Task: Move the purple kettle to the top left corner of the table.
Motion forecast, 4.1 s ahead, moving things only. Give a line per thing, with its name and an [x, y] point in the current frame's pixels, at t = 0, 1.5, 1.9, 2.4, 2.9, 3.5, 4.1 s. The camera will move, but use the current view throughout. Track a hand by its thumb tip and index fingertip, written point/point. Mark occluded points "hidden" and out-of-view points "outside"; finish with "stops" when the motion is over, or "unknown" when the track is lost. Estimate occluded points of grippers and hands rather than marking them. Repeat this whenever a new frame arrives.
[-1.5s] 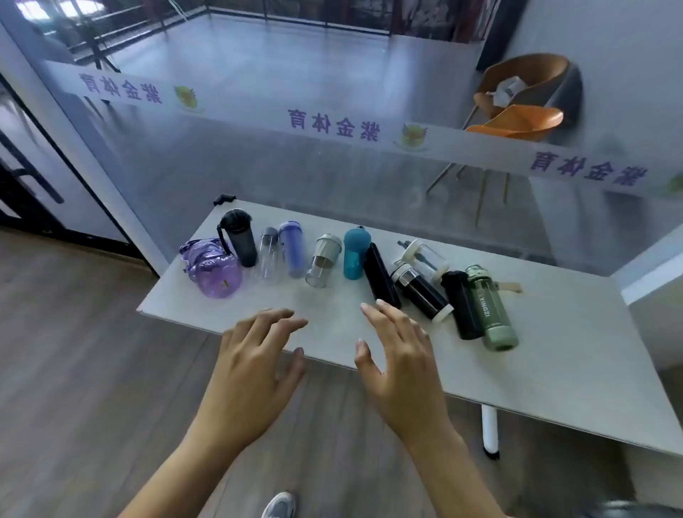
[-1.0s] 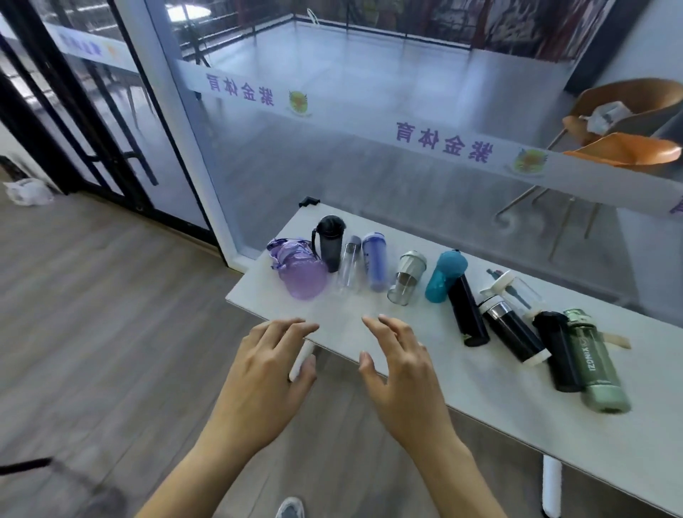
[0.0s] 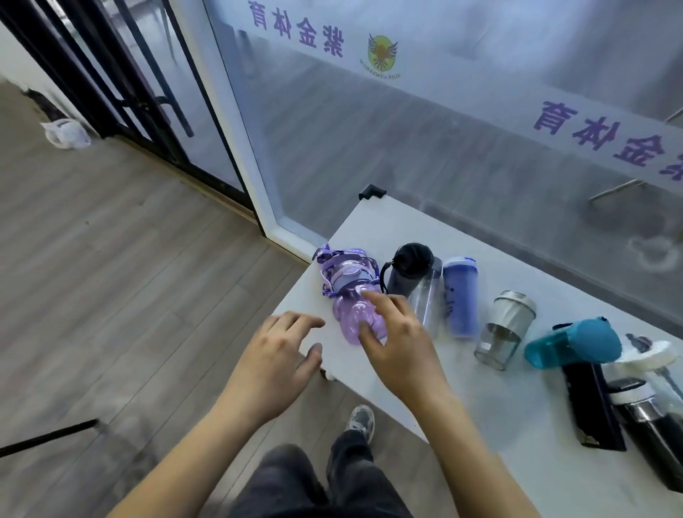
purple kettle with strap: [352, 292] [331, 267] [329, 249] [329, 254] [325, 273] [317, 269] [364, 168]
left hand: [316, 342]/[322, 320] [320, 228]/[321, 231] [314, 219]/[318, 226] [307, 220]/[317, 235] [295, 226]/[296, 252] [298, 248]/[302, 258] [343, 148]/[349, 159]
right hand: [362, 321]/[360, 291] [343, 242]/[355, 240] [346, 242]/[353, 222] [356, 221]/[350, 226] [358, 249]/[356, 260] [336, 247]/[328, 261] [385, 158]/[377, 166]

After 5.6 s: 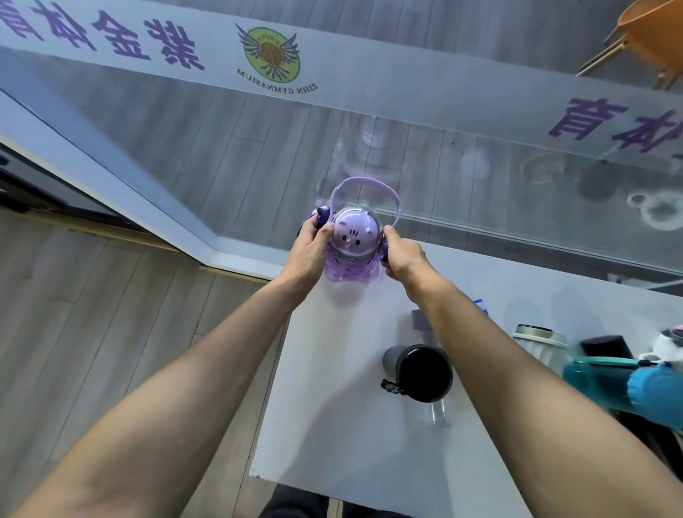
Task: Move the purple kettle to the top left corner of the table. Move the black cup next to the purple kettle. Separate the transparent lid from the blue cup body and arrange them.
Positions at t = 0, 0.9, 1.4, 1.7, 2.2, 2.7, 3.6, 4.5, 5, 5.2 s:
black cup with wrist loop: [418, 371] [418, 371] [418, 370] [415, 333] [447, 258] [455, 255] stops
clear bottle with gray cap: [435, 406] [435, 406] [435, 406] [435, 406] [435, 406] [435, 406] [438, 366] [567, 393] [601, 287] [564, 274]
left hand: [334, 225]/[331, 215] [379, 368]/[387, 345] [363, 409]/[371, 383] [363, 398]/[369, 372] [380, 387]/[383, 361] [410, 383]/[408, 358] [450, 384]/[423, 383] [482, 419]/[477, 371] [512, 401]/[515, 358] [504, 405]/[509, 361]
right hand: [384, 228]/[378, 250] [451, 359]/[450, 337] [410, 408]/[433, 349] [412, 365]/[436, 316] [447, 278]/[473, 238] [452, 270]/[480, 233] [498, 350]/[523, 307] [577, 391]/[606, 347] [592, 299]/[615, 257] [557, 288]/[577, 248]

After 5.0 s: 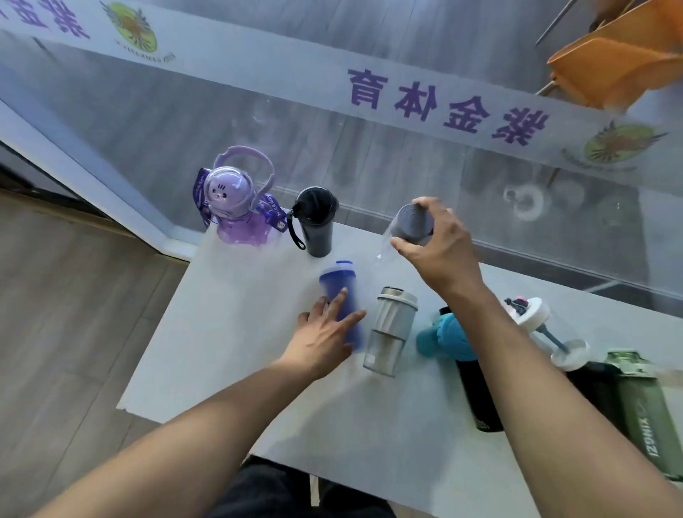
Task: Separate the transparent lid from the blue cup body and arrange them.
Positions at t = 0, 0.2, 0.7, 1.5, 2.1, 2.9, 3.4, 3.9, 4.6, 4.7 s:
clear bottle with gray cap: [402, 233] [387, 228] [378, 234] stops
periwinkle blue shaker cup: [341, 299] [341, 299] [341, 299] [334, 306] [364, 298] [445, 249] [439, 250] [442, 252] stops
clear cup with gray-beige lid and sleeve: [390, 331] [390, 331] [390, 331] [390, 331] [390, 331] [390, 331] [390, 331] [390, 331] [355, 320] [364, 318]
left hand: [350, 342]/[360, 307] [346, 348]/[357, 312] [342, 340]/[345, 315] [345, 318]/[327, 315] [353, 340]/[344, 293] [368, 263]/[392, 222] [367, 266]/[393, 223] [370, 261]/[382, 214] [363, 341]/[338, 322] [370, 345]/[344, 319]
right hand: [391, 240]/[412, 208] [377, 236]/[396, 205] [366, 236]/[386, 208] [383, 240]/[429, 198] [352, 299]/[389, 261] [434, 263]/[457, 224] [429, 264]/[453, 228] [430, 265]/[460, 227] [499, 306]/[535, 279] [496, 311]/[530, 284]

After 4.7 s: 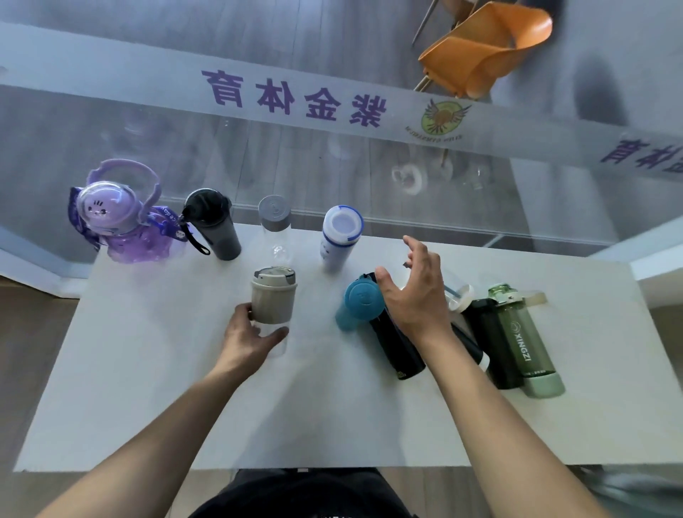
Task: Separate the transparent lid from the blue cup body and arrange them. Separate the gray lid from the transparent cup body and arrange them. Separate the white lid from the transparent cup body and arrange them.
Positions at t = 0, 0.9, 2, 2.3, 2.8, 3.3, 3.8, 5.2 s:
clear cup with gray-beige lid and sleeve: [272, 304] [410, 253] [400, 241] stops
clear straw bottle with white lid: [456, 290] [456, 290] [456, 290] [456, 290] [456, 290] [417, 276] [449, 249] [450, 251]
left hand: [287, 330]/[260, 312] [387, 295]/[364, 244] [383, 317]/[378, 290] [383, 318]/[379, 291] [384, 315]/[378, 292] [406, 290]/[406, 261] [402, 288]/[411, 249] [398, 291]/[408, 251]
right hand: [379, 270]/[404, 243] [398, 266]/[428, 214] [390, 258]/[406, 224] [390, 260]/[407, 226] [454, 266]/[460, 245] [412, 287]/[425, 259] [447, 260]/[464, 233] [451, 275]/[486, 244]

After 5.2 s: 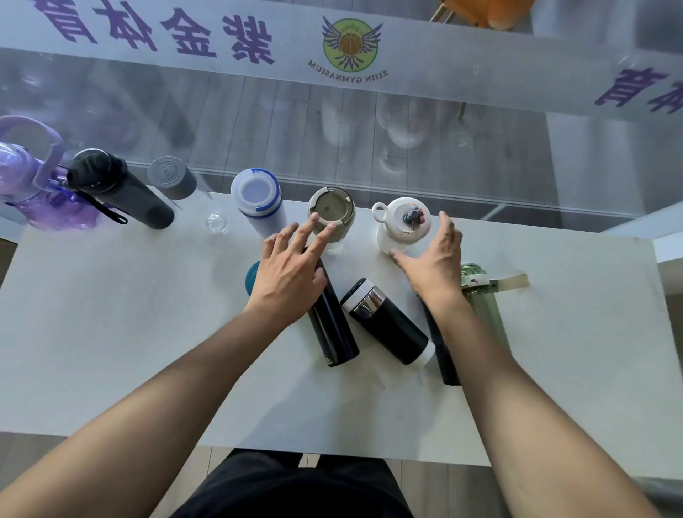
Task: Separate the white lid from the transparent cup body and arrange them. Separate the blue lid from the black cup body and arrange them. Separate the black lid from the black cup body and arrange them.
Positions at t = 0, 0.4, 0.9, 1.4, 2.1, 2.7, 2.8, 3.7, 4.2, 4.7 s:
teal bottle: [256, 279] [269, 291] [324, 316] [509, 273] [489, 229] [481, 228] stops
black thermos with silver and white bands: [387, 323] [387, 323] [387, 323] [387, 323] [387, 323] [387, 323] [387, 323] [373, 323] [417, 313] [531, 310]
left hand: [315, 271]/[327, 225] [293, 304]/[283, 253] [357, 327]/[350, 262] [416, 285]/[423, 250] [426, 286]/[423, 243] [422, 287]/[419, 244] [420, 293]/[419, 251] [346, 366]/[338, 327] [355, 363]/[350, 331] [448, 347]/[449, 309]
right hand: [390, 253]/[440, 216] [344, 311]/[365, 274] [318, 335]/[347, 277] [477, 289]/[519, 250] [477, 247]/[498, 209] [476, 247]/[503, 210] [476, 250]/[509, 209] [351, 321]/[369, 288] [407, 335]/[433, 288] [518, 331]/[572, 290]

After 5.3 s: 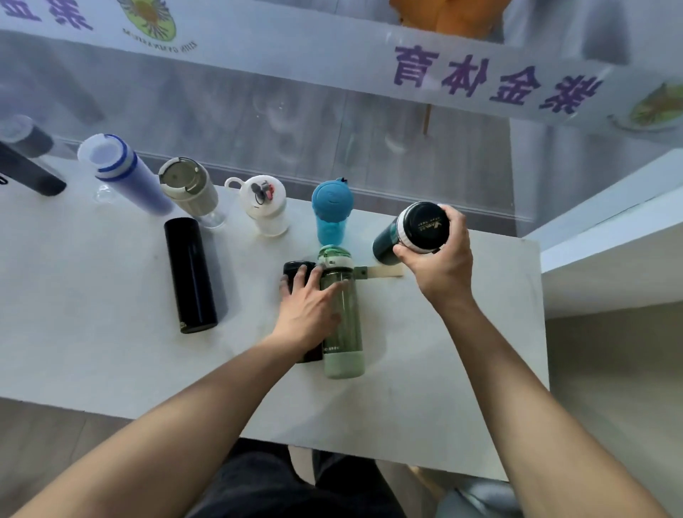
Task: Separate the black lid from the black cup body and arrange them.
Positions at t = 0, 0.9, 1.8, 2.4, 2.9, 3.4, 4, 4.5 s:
black thermos with silver and white bands: [412, 233] [397, 220] stops
slim all-black flask: [190, 274] [190, 274] [192, 268] [239, 295] [335, 302] [454, 277] [462, 230] [460, 226]
left hand: [339, 313]/[345, 280] [338, 311]/[343, 277] [201, 310]/[202, 279] [214, 358]/[235, 322] [286, 365]/[300, 351] [383, 309]/[398, 277] [397, 262]/[415, 220] [392, 266]/[418, 219]
right hand: [393, 249]/[433, 211] [384, 235]/[418, 190] [268, 299]/[270, 271] [252, 292]/[277, 272] [317, 287]/[350, 270] [449, 273]/[488, 247] [461, 232]/[490, 199] [461, 228]/[490, 194]

